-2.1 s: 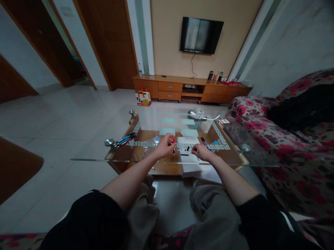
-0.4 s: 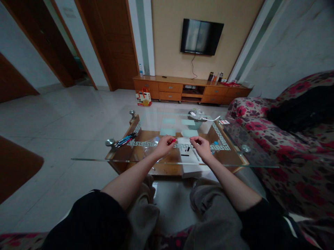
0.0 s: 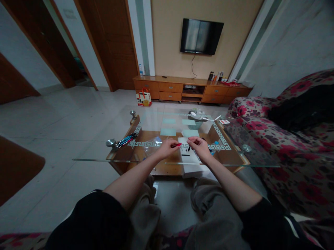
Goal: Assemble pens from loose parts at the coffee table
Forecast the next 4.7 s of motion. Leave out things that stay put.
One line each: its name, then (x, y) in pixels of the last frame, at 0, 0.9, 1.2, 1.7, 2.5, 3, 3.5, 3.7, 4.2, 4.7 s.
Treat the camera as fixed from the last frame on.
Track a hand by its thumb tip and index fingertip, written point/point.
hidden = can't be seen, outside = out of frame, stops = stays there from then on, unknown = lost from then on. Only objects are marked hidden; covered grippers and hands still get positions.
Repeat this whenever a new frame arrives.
red pen barrel: (176, 145) (176, 146) (176, 146) (176, 146) (179, 151) (179, 152) (176, 151) stops
thin white ink refill: (185, 142) (183, 145) (183, 145) (182, 145) (181, 143) (181, 144) (176, 140) stops
left hand: (180, 147)/(181, 147) (180, 149)/(181, 150) (179, 148)/(181, 149) (179, 148)/(180, 149) (184, 153)/(184, 143) (182, 152)/(184, 143) (179, 147)/(180, 140) (178, 148)/(179, 142) stops
right hand: (188, 141)/(189, 139) (186, 143)/(186, 145) (185, 144)/(185, 145) (185, 144)/(185, 145) (184, 144)/(184, 148) (183, 146)/(182, 149) (192, 145)/(190, 143) (191, 146)/(189, 144) (191, 147)/(188, 144) (184, 150)/(182, 146)

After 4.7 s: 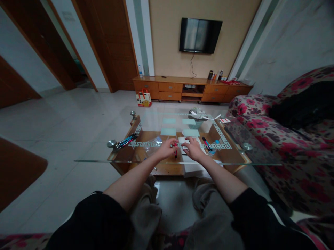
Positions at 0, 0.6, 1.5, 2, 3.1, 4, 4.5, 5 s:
thin white ink refill: (176, 140) (175, 140) (180, 145) (182, 146) (181, 144) (179, 144) stops
left hand: (178, 148)/(179, 143) (178, 148)/(179, 143) (181, 153)/(183, 149) (180, 156)/(184, 150) (181, 156)/(183, 144) (182, 155)/(182, 141) (181, 153)/(182, 141) (179, 151)/(181, 143)
right hand: (184, 150)/(182, 146) (184, 150)/(182, 148) (186, 140)/(188, 138) (185, 140)/(186, 139) (184, 141)/(188, 142) (181, 143)/(186, 144) (184, 144)/(187, 144) (188, 154)/(184, 153)

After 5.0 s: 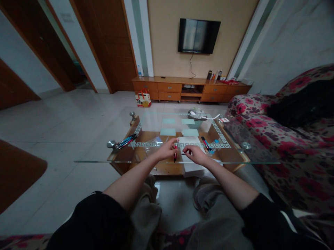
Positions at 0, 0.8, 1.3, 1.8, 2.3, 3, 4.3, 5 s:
long black pen tube: (185, 153) (185, 150) (189, 144) (191, 144) (188, 142) (187, 141) (182, 146) (181, 147)
left hand: (178, 151)/(180, 142) (179, 151)/(180, 143) (179, 151)/(179, 143) (178, 152)/(180, 144) (178, 153)/(181, 147) (177, 153)/(182, 150) (177, 151)/(180, 150) (178, 150)/(178, 152)
right hand: (187, 154)/(184, 153) (185, 151)/(181, 149) (188, 142)/(188, 140) (192, 140)/(193, 139) (191, 140)/(192, 139) (190, 139)/(191, 139) (184, 147)/(185, 145) (184, 148)/(183, 148)

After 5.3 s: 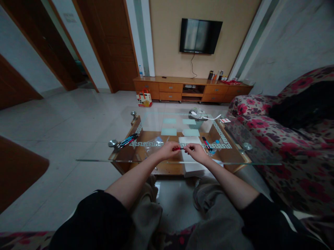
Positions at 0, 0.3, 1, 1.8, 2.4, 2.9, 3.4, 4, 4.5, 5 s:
short black pen grip: (190, 148) (190, 148) (190, 148) (190, 148) (190, 148) (190, 148) (190, 147) (190, 141) stops
right hand: (185, 147)/(185, 152) (185, 147)/(186, 155) (185, 147)/(185, 150) (183, 149)/(185, 149) (183, 149)/(185, 152) (192, 141)/(191, 138) (191, 149)/(188, 144) (194, 141)/(192, 140) stops

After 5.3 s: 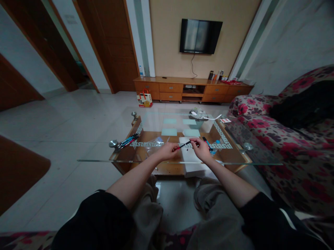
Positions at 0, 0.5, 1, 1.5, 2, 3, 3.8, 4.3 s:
short black pen grip: (188, 142) (188, 143) (186, 146) (184, 148) (185, 146) (181, 151) (180, 148) (179, 147)
left hand: (178, 151)/(178, 152) (177, 151)/(179, 152) (179, 150)/(181, 151) (181, 151)/(184, 148) (180, 149)/(183, 148) (181, 153)/(178, 152) (180, 151)/(179, 152) (179, 149)/(181, 148)
right hand: (192, 141)/(190, 140) (192, 141)/(190, 141) (188, 144)/(188, 147) (185, 146)/(187, 151) (188, 144)/(187, 149) (189, 143)/(186, 147) (189, 145)/(188, 145) (189, 151)/(186, 149)

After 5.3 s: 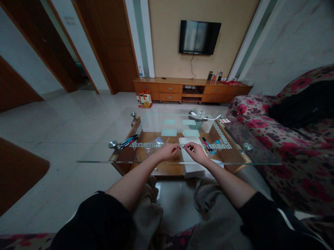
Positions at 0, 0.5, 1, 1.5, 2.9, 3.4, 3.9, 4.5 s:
left hand: (178, 150)/(181, 149) (179, 150)/(181, 150) (181, 150)/(179, 153) (180, 151)/(179, 153) (180, 152)/(181, 154) (181, 154)/(181, 154) (180, 153)/(180, 155) (179, 157)/(178, 155)
right hand: (186, 148)/(185, 148) (184, 149)/(183, 149) (183, 150)/(183, 150) (183, 151)/(182, 151) (184, 149)/(184, 152) (184, 148)/(185, 152) (184, 148)/(184, 153) (183, 150)/(185, 156)

